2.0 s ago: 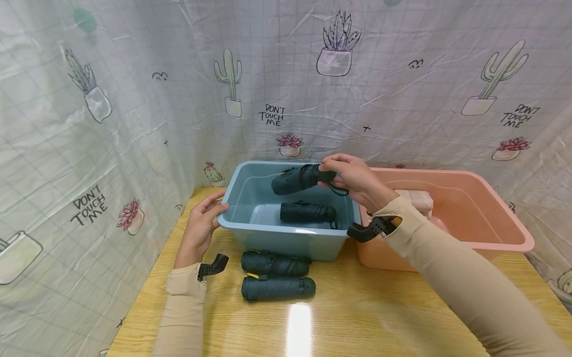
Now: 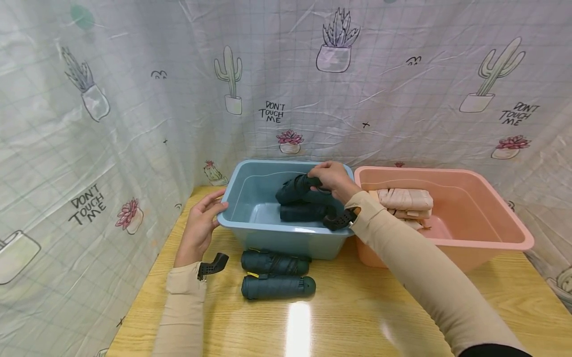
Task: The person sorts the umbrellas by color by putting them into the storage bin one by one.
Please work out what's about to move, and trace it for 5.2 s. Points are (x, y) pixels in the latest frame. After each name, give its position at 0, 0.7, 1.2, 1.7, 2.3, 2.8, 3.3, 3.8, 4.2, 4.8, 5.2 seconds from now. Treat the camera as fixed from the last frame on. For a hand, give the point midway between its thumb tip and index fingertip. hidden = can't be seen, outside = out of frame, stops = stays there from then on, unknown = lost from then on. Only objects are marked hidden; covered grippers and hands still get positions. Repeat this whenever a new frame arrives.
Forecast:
dark green folded umbrella: (296, 188) (311, 196) stops
right hand: (309, 174) (316, 166) (315, 168) (310, 188) (310, 222) (306, 262) (305, 276) (303, 285) (303, 291) (301, 292) (299, 288)

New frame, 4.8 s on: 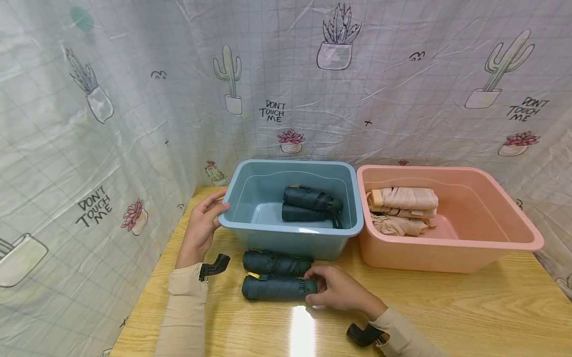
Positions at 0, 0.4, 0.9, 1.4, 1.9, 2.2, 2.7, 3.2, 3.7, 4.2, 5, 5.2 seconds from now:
dark green folded umbrella with yellow tag: (280, 289) (278, 288) (277, 285) (275, 283) (273, 281) (275, 279) (275, 275) (278, 269) (279, 265) (280, 262) (283, 247) (285, 240)
right hand: (303, 293) (301, 289) (297, 285) (293, 276) (290, 275) (290, 275) (293, 271) (297, 266) (300, 260) (303, 258) (310, 243) (312, 235)

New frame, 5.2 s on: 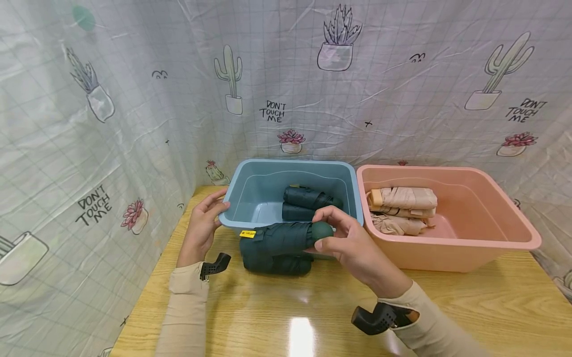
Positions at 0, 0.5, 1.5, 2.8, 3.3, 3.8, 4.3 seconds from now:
dark green folded umbrella with yellow tag: (286, 239) (290, 210) (287, 182) (280, 183) (275, 192) (274, 195) (275, 198)
right hand: (313, 234) (318, 207) (306, 172) (285, 167) (276, 175) (276, 176) (282, 161)

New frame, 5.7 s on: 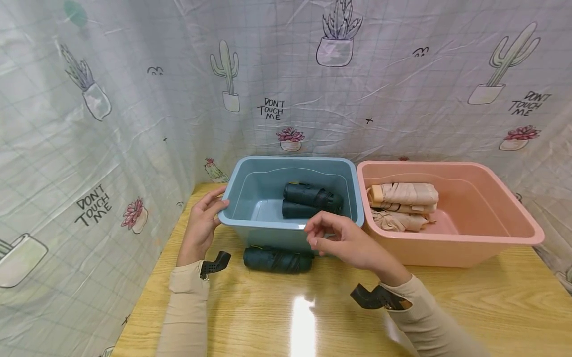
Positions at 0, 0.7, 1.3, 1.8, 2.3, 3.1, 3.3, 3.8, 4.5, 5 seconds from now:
right hand: (306, 238) (304, 265) (301, 270) (300, 269) (298, 266) stops

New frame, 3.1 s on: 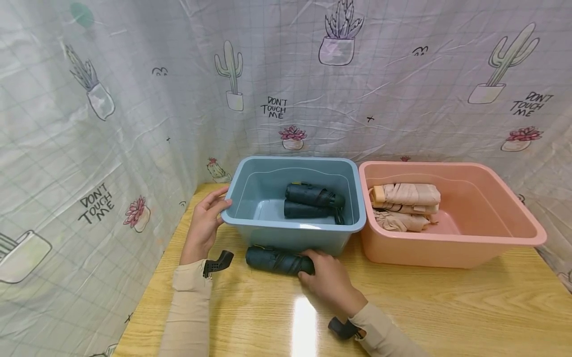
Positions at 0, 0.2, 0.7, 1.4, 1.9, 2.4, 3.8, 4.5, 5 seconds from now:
dark green folded umbrella: (281, 262) (281, 262) (281, 262) (280, 263) (280, 268) (281, 267) (289, 257) (284, 251) (280, 243)
right hand: (298, 266) (298, 268) (296, 269) (294, 270) (296, 268) (297, 266) (308, 254) (308, 247) (304, 236)

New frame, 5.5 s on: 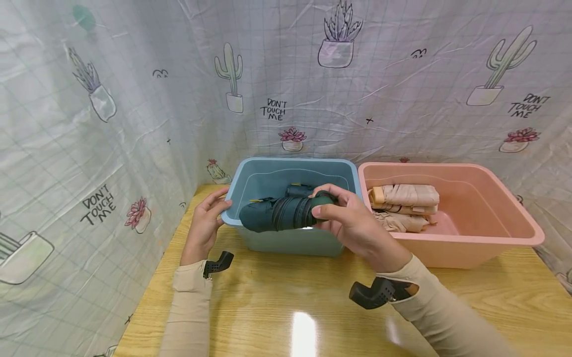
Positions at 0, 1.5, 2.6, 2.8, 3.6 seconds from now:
dark green folded umbrella: (286, 212) (292, 192) (293, 198) (298, 203) (325, 209)
right hand: (310, 207) (296, 176) (299, 186) (303, 188) (314, 181)

